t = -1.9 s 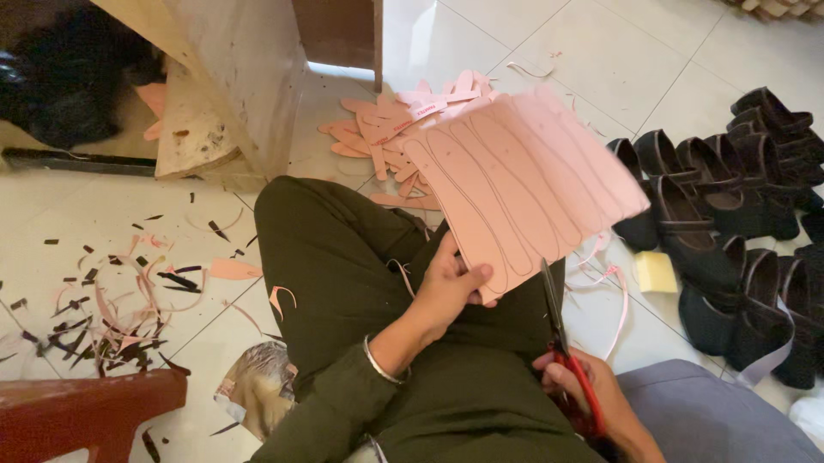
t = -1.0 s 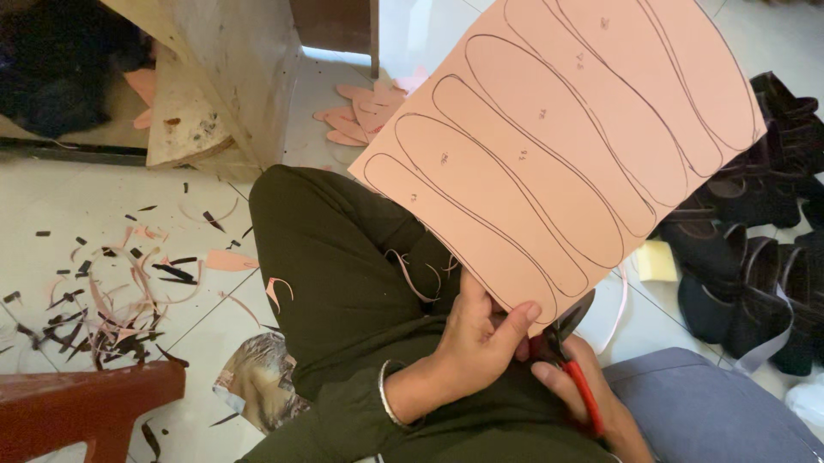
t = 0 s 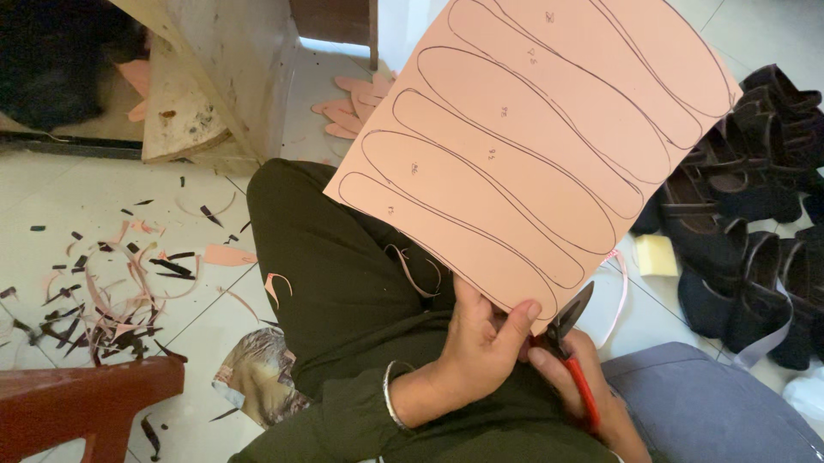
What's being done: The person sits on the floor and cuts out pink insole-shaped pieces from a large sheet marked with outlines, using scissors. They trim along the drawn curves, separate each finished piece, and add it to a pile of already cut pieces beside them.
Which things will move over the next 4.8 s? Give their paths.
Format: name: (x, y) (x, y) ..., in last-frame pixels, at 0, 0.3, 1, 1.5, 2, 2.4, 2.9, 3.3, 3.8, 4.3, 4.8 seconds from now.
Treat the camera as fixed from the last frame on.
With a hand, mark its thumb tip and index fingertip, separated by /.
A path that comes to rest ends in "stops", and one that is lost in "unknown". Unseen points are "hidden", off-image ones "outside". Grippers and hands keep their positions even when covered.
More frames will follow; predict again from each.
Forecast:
pink sheet with insole outlines: (528, 141) (524, 143) (534, 144) (554, 147) (567, 146) (564, 150) (572, 157) (571, 164) (565, 149) (571, 154) (603, 168)
red-handled scissors: (561, 347) (561, 345) (561, 346) (556, 348) (557, 346) (557, 344) (557, 355) (555, 356) (549, 342) (544, 339) (552, 345)
left hand: (528, 308)/(492, 251) (528, 309)/(489, 247) (526, 311)/(495, 256) (526, 303)/(492, 248) (532, 308)/(500, 254) (529, 307)/(498, 253) (529, 300)/(519, 269) (528, 301)/(518, 267) (525, 294)/(529, 293) (517, 291)/(520, 289) (531, 294)/(528, 299)
right hand: (536, 356)/(529, 348) (534, 345)/(531, 345) (534, 350)/(535, 354) (532, 354)/(530, 340) (536, 352)/(537, 341) (537, 358)/(537, 349) (532, 373)/(526, 341) (529, 375)/(517, 341) (530, 356)/(531, 343) stops

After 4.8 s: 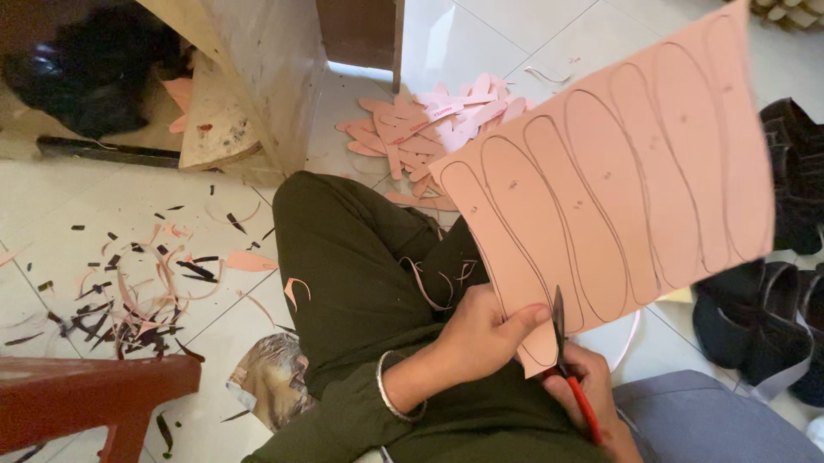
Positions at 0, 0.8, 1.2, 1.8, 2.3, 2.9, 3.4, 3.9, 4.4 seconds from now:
pink sheet with insole outlines: (615, 190) (604, 193) (598, 210) (614, 213) (623, 218) (507, 177) (565, 215) (583, 203) (562, 201)
red-handled scissors: (563, 367) (561, 365) (565, 369) (565, 377) (564, 378) (600, 368) (570, 368) (572, 365) (563, 366)
left hand: (543, 311)/(539, 316) (532, 304)/(532, 305) (534, 309)/(538, 318) (536, 318)/(537, 334) (532, 320)/(536, 330) (480, 256)/(479, 247) (491, 269)/(490, 280) (506, 274)/(485, 291) (499, 269)/(480, 287)
right hand: (542, 373)/(536, 363) (551, 383)/(549, 372) (553, 385)/(546, 368) (539, 376)/(546, 367) (535, 378)/(551, 373) (617, 396)/(586, 363) (602, 386)/(570, 365) (609, 377)/(568, 367) (587, 378)/(562, 359)

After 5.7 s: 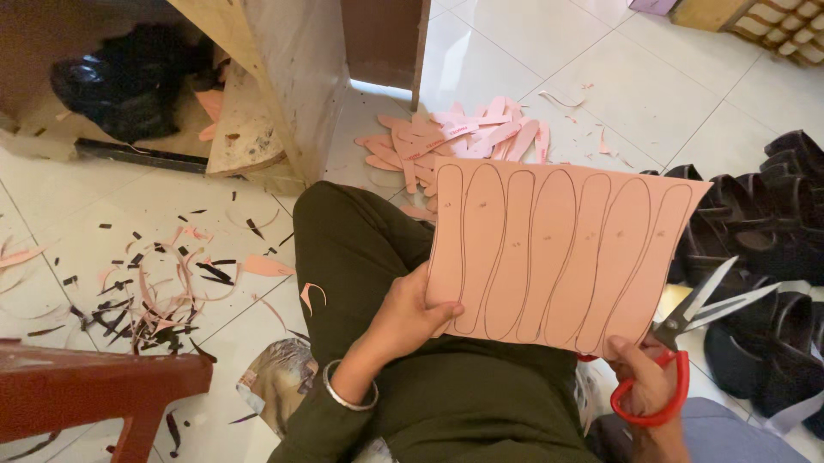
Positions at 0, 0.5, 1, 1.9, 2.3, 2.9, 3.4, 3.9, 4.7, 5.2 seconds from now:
pink sheet with insole outlines: (556, 255) (540, 264) (561, 266) (509, 204) (507, 252) (459, 199) (423, 185) (438, 197) (452, 213) (454, 214)
red-handled scissors: (666, 334) (688, 322) (670, 326) (639, 333) (627, 331) (591, 344) (585, 364) (574, 363) (580, 365) (581, 363)
left hand: (460, 307)/(453, 265) (609, 413)/(657, 360) (744, 352)/(773, 329) (452, 229)/(444, 212) (451, 289)/(451, 273) (398, 270)/(396, 259) (351, 272)/(356, 271) (358, 283)/(362, 271) (367, 293)/(368, 287) (369, 294)/(370, 287)
right hand: (623, 341)/(614, 323) (627, 339)/(621, 328) (652, 372)/(670, 343) (607, 355)/(603, 314) (594, 347)/(591, 311) (572, 351)/(564, 338) (565, 383)/(555, 356) (561, 391)/(541, 354) (576, 385)/(546, 353) (556, 372)/(552, 363)

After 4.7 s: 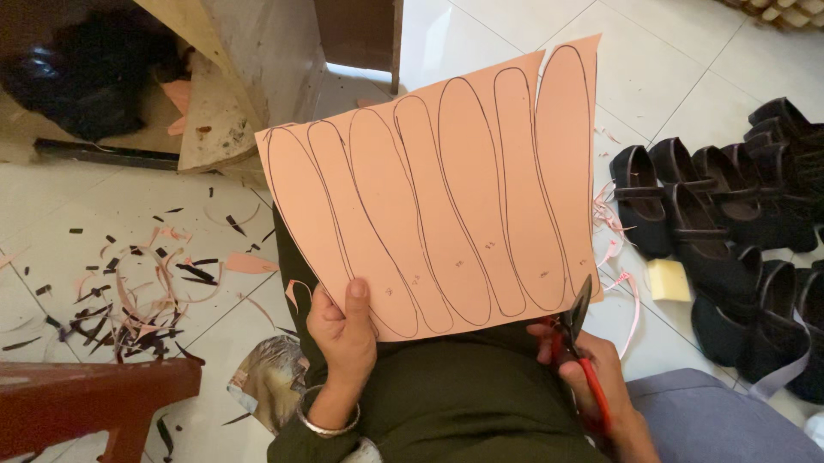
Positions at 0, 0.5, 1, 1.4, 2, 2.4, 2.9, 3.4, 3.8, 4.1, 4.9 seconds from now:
pink sheet with insole outlines: (438, 199) (440, 200) (444, 201) (442, 207) (442, 206) (450, 216) (452, 214) (462, 225) (467, 225) (471, 226) (469, 233)
left hand: (355, 285)/(356, 279) (357, 287)/(358, 278) (357, 287)/(357, 279) (361, 283)/(360, 274) (362, 279)/(362, 267) (372, 278)/(371, 267) (370, 279)/(368, 267) (375, 281)/(372, 268) (380, 285)/(377, 270) (380, 287)/(377, 272) (382, 293)/(380, 275)
right hand: (568, 365)/(537, 334) (548, 352)/(544, 343) (547, 357)/(555, 362) (545, 366)/(532, 342) (548, 356)/(540, 339) (556, 357)/(541, 346) (564, 363)/(551, 369) (565, 364)/(540, 356) (565, 364)/(547, 360) (561, 364)/(553, 369) (563, 360)/(544, 356)

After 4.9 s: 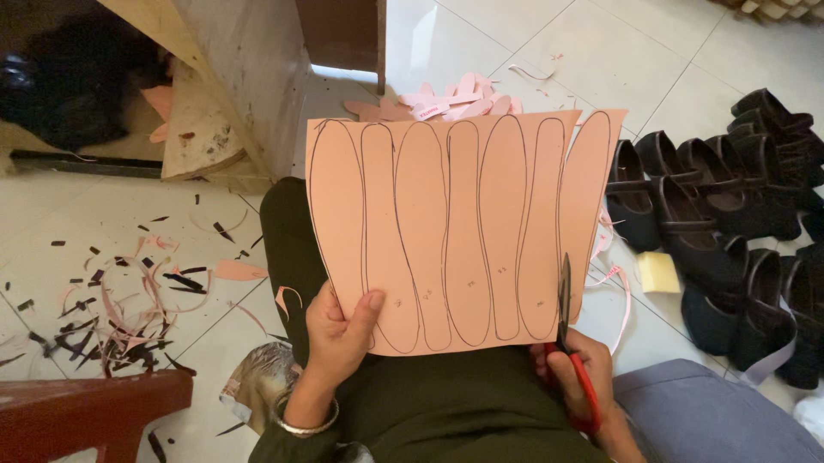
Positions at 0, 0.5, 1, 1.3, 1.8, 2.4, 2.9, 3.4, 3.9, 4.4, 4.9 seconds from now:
pink sheet with insole outlines: (460, 233) (450, 230) (387, 183) (410, 204) (411, 217) (412, 218) (447, 219) (463, 235) (460, 244) (458, 249) (467, 251)
left hand: (374, 295)/(372, 278) (372, 292)/(369, 281) (335, 275)/(327, 269) (350, 288)/(343, 283) (347, 282)/(344, 271) (346, 288)/(343, 280) (366, 278)/(369, 264) (373, 291)/(375, 272) (377, 299)/(377, 280) (371, 308)/(371, 291) (372, 316)/(374, 300)
right hand: (556, 356)/(538, 352) (556, 347)/(532, 351) (591, 355)/(552, 343) (589, 349)/(551, 346) (594, 347)/(557, 348) (606, 353)/(573, 352) (598, 343)/(542, 333) (584, 344)/(544, 347) (574, 346)/(545, 348) (566, 356)/(546, 356) (560, 359)/(547, 360)

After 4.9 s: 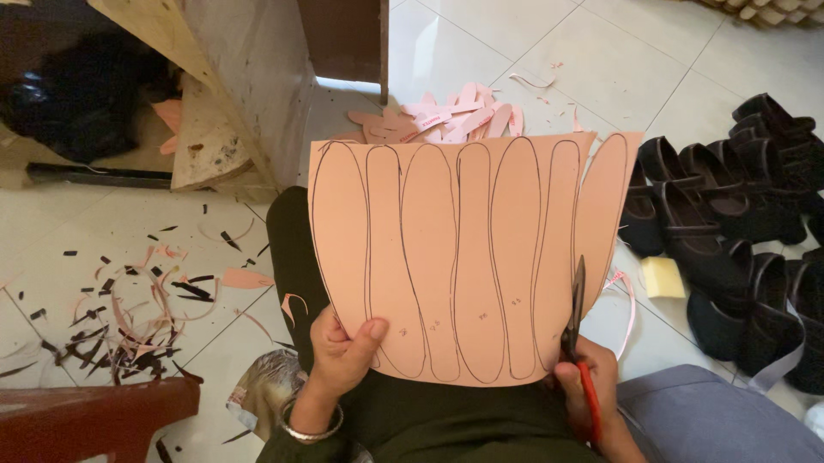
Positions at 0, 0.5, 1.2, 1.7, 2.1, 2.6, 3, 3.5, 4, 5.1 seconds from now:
pink sheet with insole outlines: (470, 257) (458, 254) (461, 252) (451, 222) (492, 262) (470, 282) (471, 271) (490, 265) (557, 316) (546, 167)
red-handled scissors: (570, 345) (561, 338) (561, 336) (609, 308) (636, 310) (582, 315) (567, 308) (616, 303) (718, 298) (606, 371)
left hand: (376, 323)/(378, 307) (371, 317)/(373, 300) (369, 300)/(371, 287) (363, 287)/(366, 276) (410, 297)/(376, 253) (488, 372)/(551, 288) (584, 334)/(650, 285) (561, 364)/(648, 327) (505, 256)/(511, 249) (496, 249)/(494, 233)
right hand: (564, 365)/(552, 366) (561, 358)/(545, 365) (574, 354)/(546, 341) (596, 329)/(565, 310) (588, 326)/(582, 291) (544, 320)/(543, 325) (532, 318)/(525, 307) (568, 313)/(568, 291) (656, 298)/(656, 279) (594, 395)/(587, 374)

